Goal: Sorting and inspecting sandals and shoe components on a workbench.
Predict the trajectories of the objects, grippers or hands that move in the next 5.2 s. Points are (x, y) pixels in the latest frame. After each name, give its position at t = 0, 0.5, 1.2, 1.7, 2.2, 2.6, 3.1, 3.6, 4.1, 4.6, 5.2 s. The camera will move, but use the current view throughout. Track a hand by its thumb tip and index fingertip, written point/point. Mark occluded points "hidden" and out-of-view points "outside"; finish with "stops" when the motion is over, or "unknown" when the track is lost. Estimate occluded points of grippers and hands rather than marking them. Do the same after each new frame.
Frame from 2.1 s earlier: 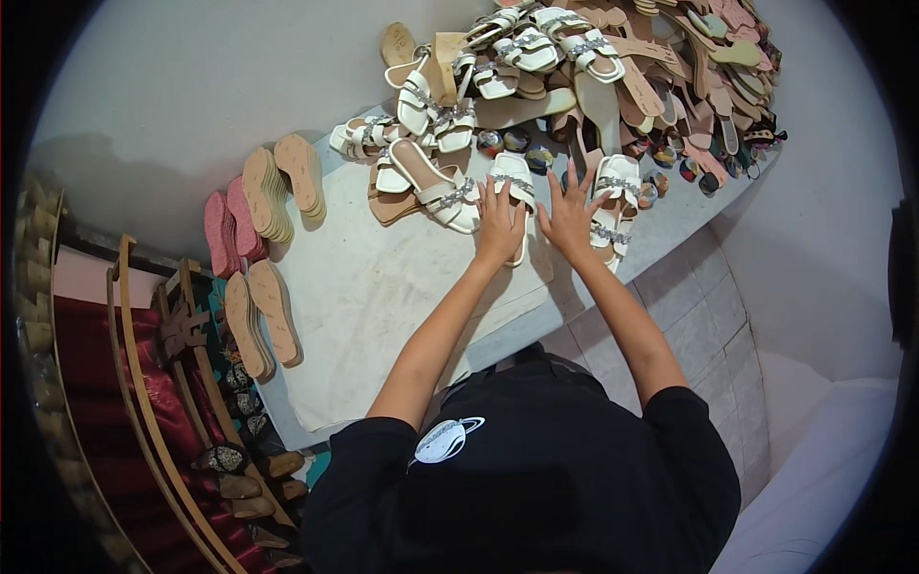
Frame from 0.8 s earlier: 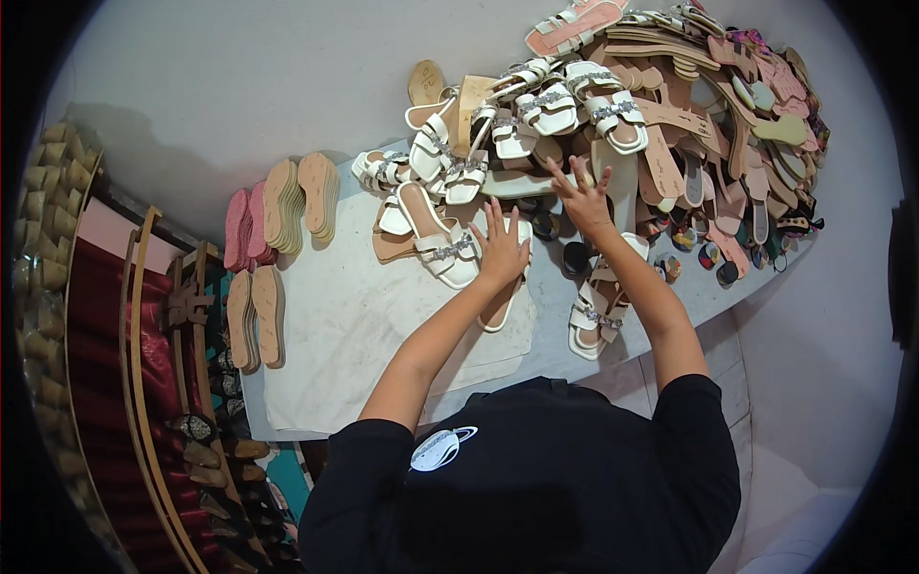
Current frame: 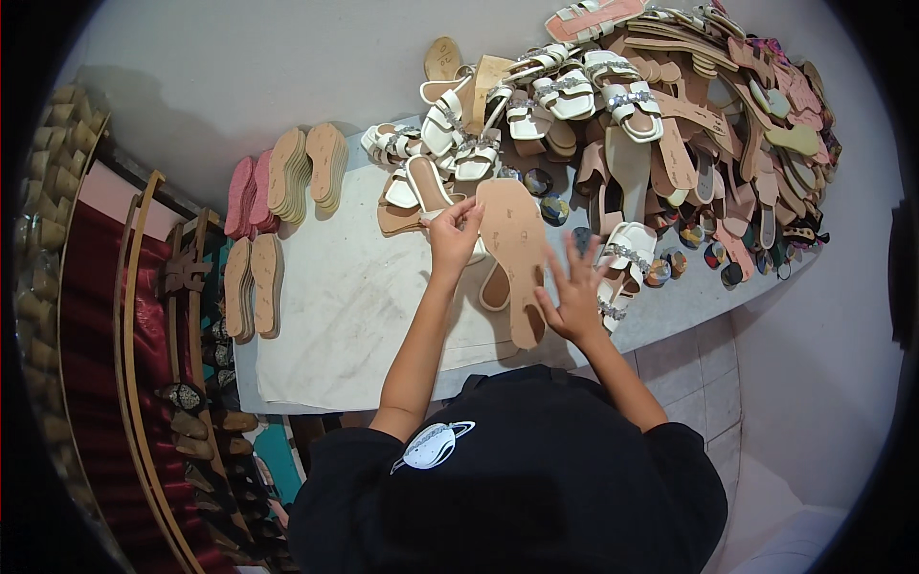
tan sandal sole with pale underside: (514, 258) (514, 281) (427, 243) (348, 252) (301, 240) (309, 190) (309, 153) (318, 154) (319, 155) stops
left hand: (480, 208)/(477, 200) (485, 226)/(485, 220) (383, 195)/(385, 193) (306, 208)/(311, 204) (290, 210)/(292, 202) (325, 224)/(327, 213) (313, 180)/(315, 169) (319, 180)/(320, 169) (323, 183)/(319, 169) (352, 224)/(341, 202) (452, 253)/(445, 222)
right hand: (548, 280)/(561, 243) (504, 258)/(498, 210) (495, 356)/(475, 346) (381, 348)/(377, 276) (334, 320)/(339, 265) (331, 260)/(338, 214) (324, 209)/(335, 165) (331, 208)/(342, 168) (333, 213)/(343, 169) (366, 245)/(377, 212) (467, 256)/(485, 231)

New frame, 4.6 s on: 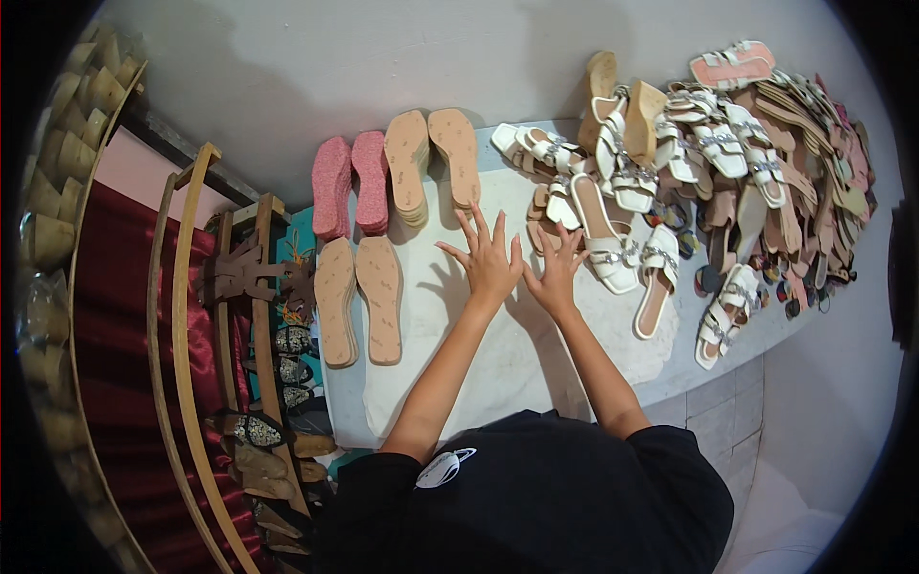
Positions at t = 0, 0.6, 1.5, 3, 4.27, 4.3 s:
tan sandal sole with pale underside: hidden hidden hidden (697, 177) (678, 240) (677, 239)
left hand: (514, 242)/(499, 214) (623, 285)/(618, 254) (685, 216)/(686, 196) (682, 161)/(674, 166) (663, 280)/(671, 263) (663, 280)/(670, 262)
right hand: (521, 264)/(540, 231) (633, 287)/(652, 266) (689, 211)/(694, 191) (702, 200)/(701, 186) (669, 294)/(692, 272) (669, 293)/(692, 272)

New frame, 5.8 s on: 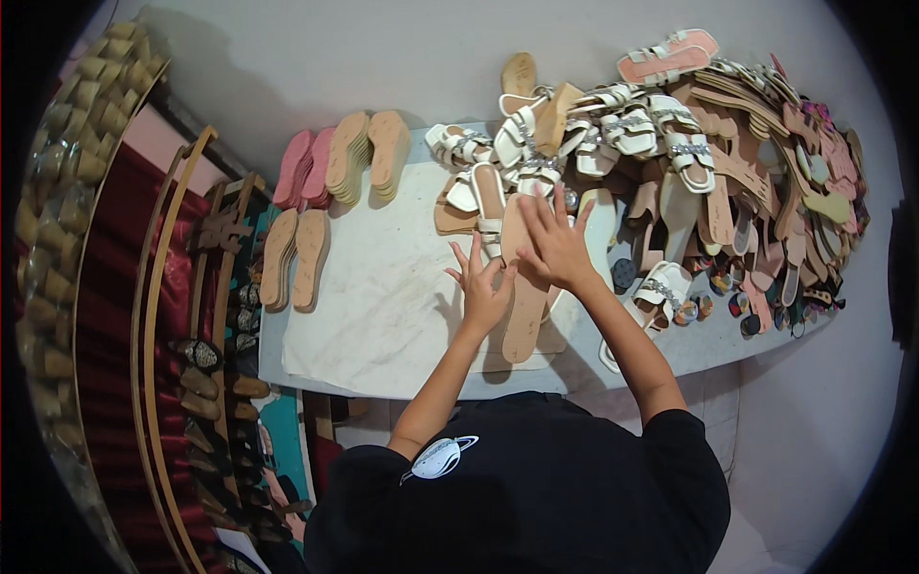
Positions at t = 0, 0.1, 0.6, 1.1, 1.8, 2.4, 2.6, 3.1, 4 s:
tan sandal sole with pale underside: (526, 280) (501, 287) (418, 277) (349, 263) (367, 179) (372, 137) stops
left hand: (514, 270)/(506, 272) (491, 267)/(488, 273) (418, 266)/(419, 273) (360, 251)/(363, 254) (377, 211)/(379, 202) (387, 184)/(381, 170) stops
right hand: (519, 243)/(531, 196) (498, 280)/(489, 234) (440, 343)/(428, 299) (382, 338)/(401, 281) (379, 251)/(407, 208) (385, 193)/(406, 158) (387, 193)/(409, 159) (396, 188)/(408, 163) (394, 182)/(408, 165)

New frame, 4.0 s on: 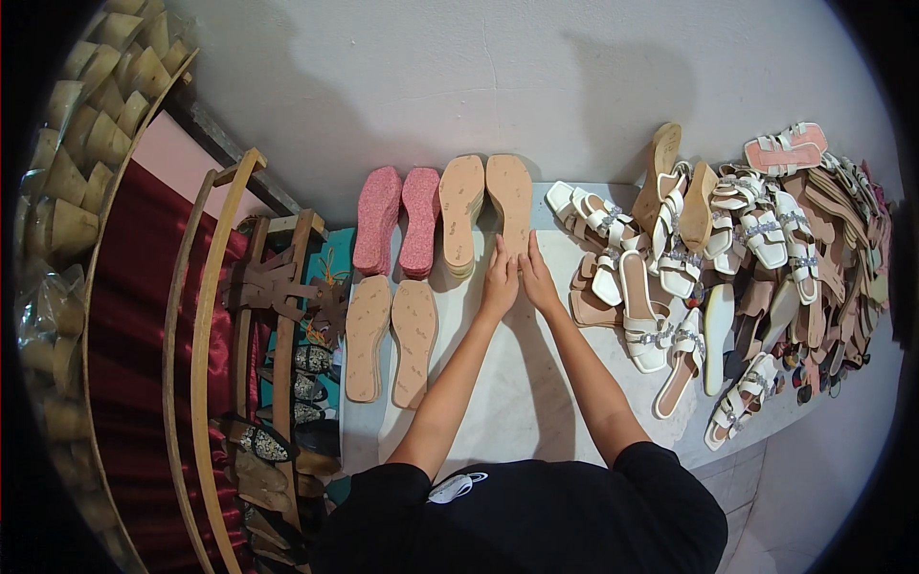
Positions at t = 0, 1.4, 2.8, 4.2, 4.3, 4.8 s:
tan sandal sole with pale underside: (718, 334) (718, 334) (695, 380) (689, 390) (682, 379) (644, 366)
left hand: (514, 258)/(499, 238) (680, 398)/(691, 380) (687, 355)/(687, 346) (682, 358)/(682, 350) (672, 353)/(673, 346) (628, 340)/(626, 332)
right hand: (523, 255)/(533, 232) (692, 406)/(702, 391) (692, 431)/(702, 400) (684, 419)/(696, 378) (674, 436)/(683, 398) (655, 457)/(651, 446)

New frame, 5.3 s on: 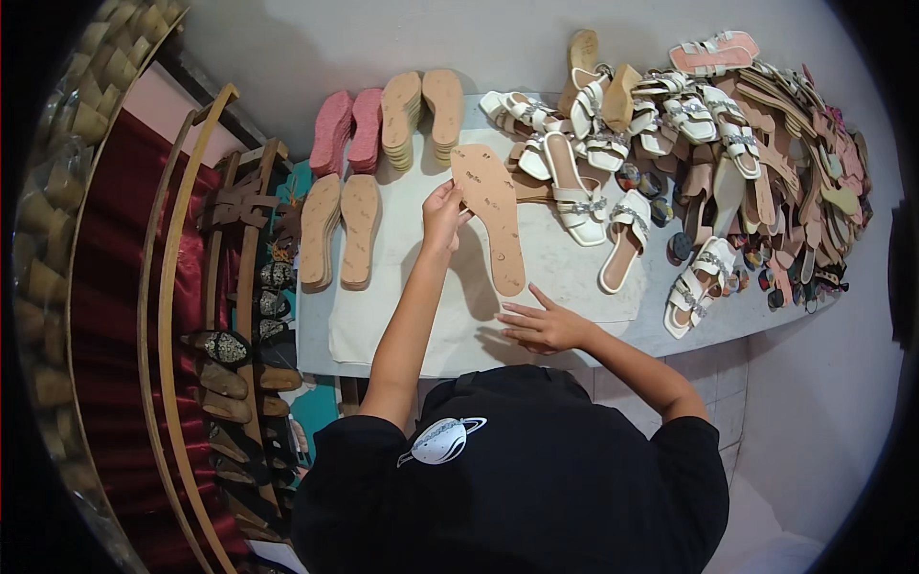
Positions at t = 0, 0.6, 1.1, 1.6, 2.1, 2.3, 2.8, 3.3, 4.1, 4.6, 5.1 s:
tan sandal sole with pale underside: (492, 214) (440, 210) (452, 145) (446, 94) (443, 101) stops
left hand: (460, 183)/(465, 181) (413, 176)/(422, 173) (454, 182)/(448, 163) (447, 124)/(441, 114) (443, 126)/(439, 120) (444, 128)/(438, 122) (443, 131)/(439, 126) (447, 135)/(438, 125) (462, 188)/(456, 163) (537, 253)/(540, 233) (640, 265)/(642, 246)
right hand: (525, 343)/(505, 334) (449, 297)/(480, 231) (447, 229)/(479, 179) (445, 153)/(474, 113) (444, 158)/(469, 120) (442, 159)/(469, 121) (441, 162)/(469, 124) (444, 162)/(468, 127) (479, 201)/(489, 162) (546, 271)/(554, 250) (651, 280)/(663, 263)

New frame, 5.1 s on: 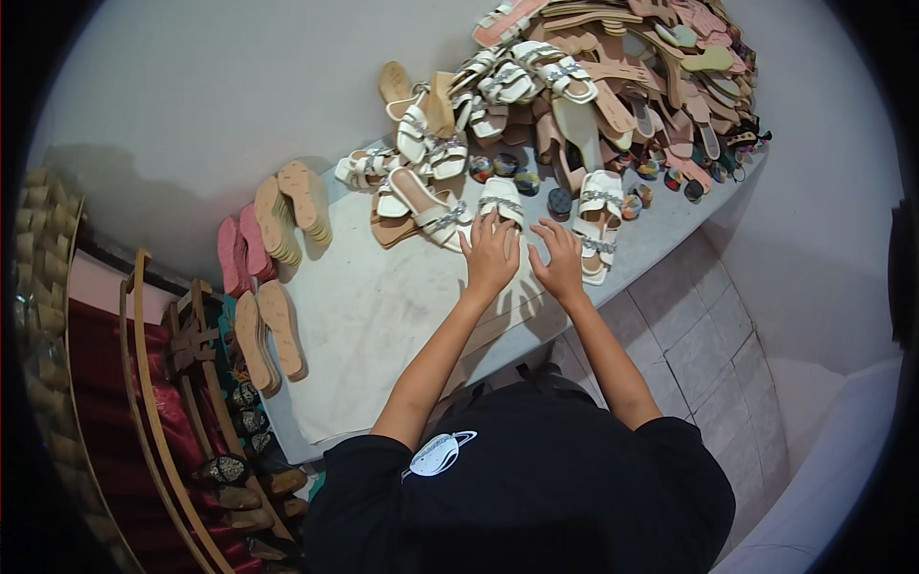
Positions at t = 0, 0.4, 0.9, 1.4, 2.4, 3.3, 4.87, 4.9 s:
small stack of tan and cream soles: (579, 129) (579, 129) (579, 129) (575, 134) (578, 128) (515, 187) (442, 281) (439, 283)
tan sandal sole: hidden hidden hidden hidden hidden (516, 194) (515, 244) (515, 244)
left hand: (517, 243)/(512, 225) (570, 197)/(561, 182) (555, 123)/(531, 104) (554, 118)/(536, 104) (560, 119)/(548, 104) (511, 194)/(467, 165) (389, 248)/(392, 221) (386, 251)/(389, 223)
right hand: (533, 250)/(535, 230) (600, 211)/(602, 194) (600, 166)/(597, 148) (581, 112)/(574, 99) (590, 130)/(592, 110) (537, 216)/(536, 189) (517, 337)/(477, 324) (521, 338)/(481, 331)

